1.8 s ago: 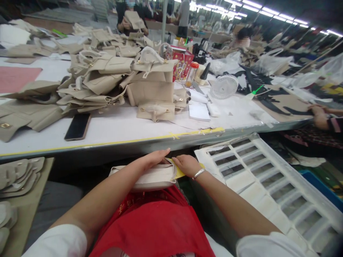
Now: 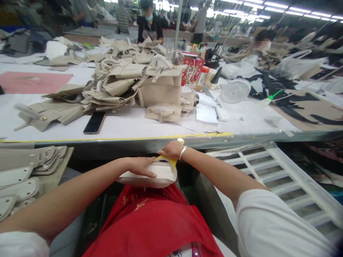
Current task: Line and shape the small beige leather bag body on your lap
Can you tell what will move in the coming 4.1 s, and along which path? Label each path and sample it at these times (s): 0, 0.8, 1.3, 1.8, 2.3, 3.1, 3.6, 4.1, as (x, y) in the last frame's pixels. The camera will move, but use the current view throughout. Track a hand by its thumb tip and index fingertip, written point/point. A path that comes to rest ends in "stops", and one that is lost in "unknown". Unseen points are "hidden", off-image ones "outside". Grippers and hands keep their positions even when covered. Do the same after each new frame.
small beige leather bag body: (147, 173) (144, 172) (142, 172) (141, 171) (141, 171) (141, 169) (141, 170) (139, 172)
yellow plastic shaping tool: (171, 157) (187, 191) (184, 189) (182, 191) (175, 195) (182, 187) (178, 190) (178, 183)
right hand: (158, 153)/(167, 155) (178, 183)/(175, 180) (174, 180)/(173, 177) (172, 177)/(174, 178) (173, 195)/(172, 187) (175, 182)/(173, 180) stops

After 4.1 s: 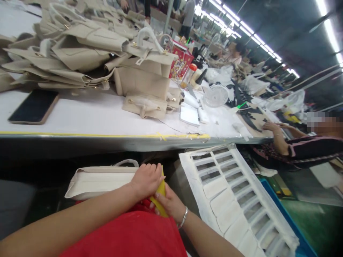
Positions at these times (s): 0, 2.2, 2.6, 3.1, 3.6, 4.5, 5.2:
small beige leather bag body: (110, 183) (110, 185) (113, 184) (116, 182) (119, 181) (115, 183) (115, 183)
yellow plastic shaping tool: (160, 193) (146, 164) (115, 166) (82, 159) (87, 160) (106, 175) (58, 226)
left hand: (163, 176)/(161, 165) (136, 197)/(138, 170) (51, 169)/(83, 162) unknown
right hand: (156, 191)/(156, 187) (147, 161)/(146, 164) (120, 161)/(118, 155) (65, 159)/(88, 157) (63, 167)/(85, 162) (105, 164)/(121, 170) (74, 206)/(81, 212)

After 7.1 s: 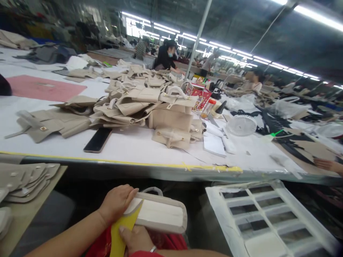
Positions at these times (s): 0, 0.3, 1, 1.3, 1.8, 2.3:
small beige leather bag body: (153, 213) (152, 219) (147, 222) (148, 220) (145, 220) (146, 225)
yellow plastic shaping tool: (120, 238) (121, 239) (169, 165) (170, 158) stops
left hand: (136, 191)/(133, 197) (139, 194)/(132, 200) (112, 207)/(118, 194) (115, 200)/(121, 192) (120, 196)/(126, 193) (119, 234)/(130, 197)

